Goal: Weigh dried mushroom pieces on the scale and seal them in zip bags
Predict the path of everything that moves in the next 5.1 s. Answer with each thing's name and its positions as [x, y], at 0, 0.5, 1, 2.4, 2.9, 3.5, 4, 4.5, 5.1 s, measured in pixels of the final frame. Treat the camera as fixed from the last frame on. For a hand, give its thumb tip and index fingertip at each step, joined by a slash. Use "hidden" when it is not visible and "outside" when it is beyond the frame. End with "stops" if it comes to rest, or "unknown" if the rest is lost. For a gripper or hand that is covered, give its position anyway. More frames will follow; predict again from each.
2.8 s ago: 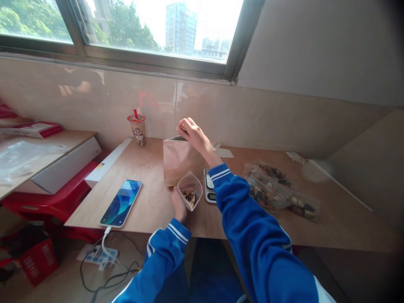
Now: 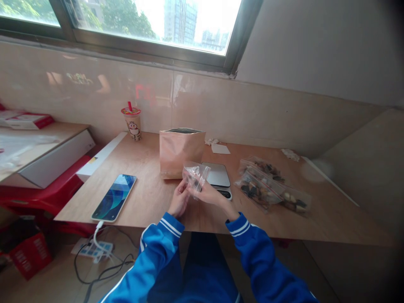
small clear zip bag: [194, 179] [185, 180] [186, 179] [188, 181] [188, 180] [195, 184] [185, 188] [177, 196] [177, 196]
left hand: [192, 186]/[190, 177] [183, 182]/[183, 177] [182, 182]/[183, 176] [184, 182]/[186, 175] [182, 181]/[186, 175] [184, 193]/[185, 182] [172, 193]/[168, 182] [153, 192]/[142, 181] [130, 190]/[107, 190]
right hand: [189, 189]/[185, 173] [190, 178]/[188, 176] unknown

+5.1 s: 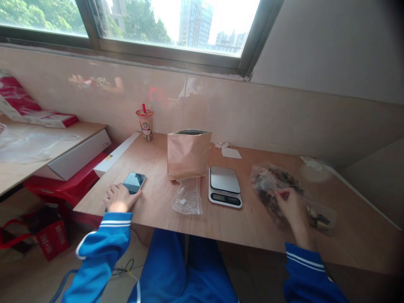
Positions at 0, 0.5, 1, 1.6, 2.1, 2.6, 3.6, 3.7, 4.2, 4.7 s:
clear zip bag with red seal line: [273, 200] [208, 187] [194, 191] [195, 191] [197, 191] [198, 192] [197, 189] [199, 185] [195, 171] [199, 168]
right hand: [275, 189]/[279, 193] [215, 176]/[217, 177] [195, 186]/[193, 187] [198, 190]/[195, 194] [202, 190]/[198, 194] [204, 191]/[200, 195] [204, 187]/[202, 192] [203, 183]/[201, 187] [201, 181]/[197, 180] [208, 175]/[206, 180]

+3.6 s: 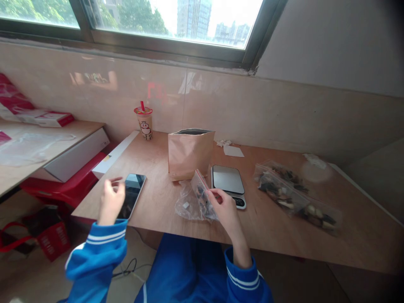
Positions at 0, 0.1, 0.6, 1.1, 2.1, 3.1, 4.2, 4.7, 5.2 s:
clear zip bag with red seal line: [203, 195] [204, 192] [199, 179] [203, 177] [196, 189] [213, 178] [200, 170] [197, 172] [196, 175]
right hand: [208, 190]/[206, 194] [207, 186]/[205, 190] [205, 185]/[201, 183] [212, 177]/[211, 183] [225, 184]/[226, 188] [231, 170]/[230, 178] [192, 181]/[190, 163] [191, 176]/[192, 168] [193, 179]/[192, 173]

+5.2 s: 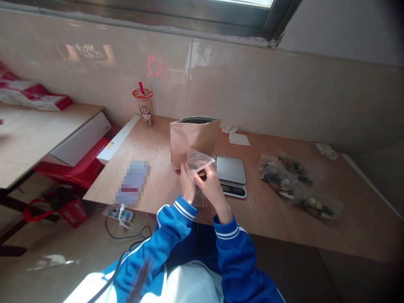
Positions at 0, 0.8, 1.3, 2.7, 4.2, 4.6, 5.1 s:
clear zip bag with red seal line: [199, 167] [197, 170] [196, 174] [196, 172] [206, 170] stops
handful of dried mushroom pieces: [201, 173] [219, 130] [202, 117] hidden hidden hidden hidden
handful of dried mushroom pieces: hidden [198, 172] [196, 174] [199, 175] [206, 175] [208, 178] [210, 181]
right hand: [195, 172]/[194, 166] [218, 128]/[222, 125] [199, 119]/[194, 120] [196, 114]/[199, 118] [212, 170]/[204, 166] [211, 169]/[206, 170] [208, 170]/[206, 167]

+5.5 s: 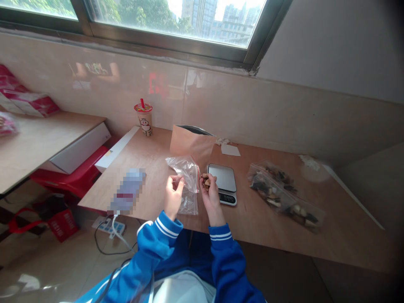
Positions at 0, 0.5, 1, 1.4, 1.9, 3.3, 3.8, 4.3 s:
clear zip bag with red seal line: [185, 174] [179, 182] [181, 182] [183, 183] [190, 184] [188, 193] stops
handful of dried mushroom pieces: [206, 183] [199, 124] hidden hidden hidden hidden hidden hidden
left hand: [183, 179]/[182, 180] [179, 190]/[179, 185] [180, 191]/[181, 184] [184, 193]/[184, 186] [186, 193]/[185, 187] unknown
right hand: [209, 174]/[209, 178] [196, 125]/[196, 123] [185, 124]/[189, 126] [194, 127]/[194, 128] [198, 172]/[199, 173] unknown

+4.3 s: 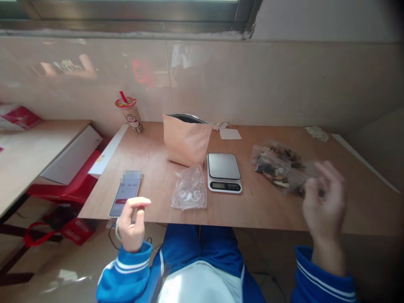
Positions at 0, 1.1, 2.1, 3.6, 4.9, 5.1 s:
clear zip bag with red seal line: [190, 189] [194, 187] [173, 198] stops
clear zip bag of dried mushrooms: [273, 169] hidden [203, 183] [197, 173] [195, 177] [190, 176]
left hand: [145, 204]/[150, 203] [194, 194]/[198, 183] [206, 182]/[209, 191] unknown

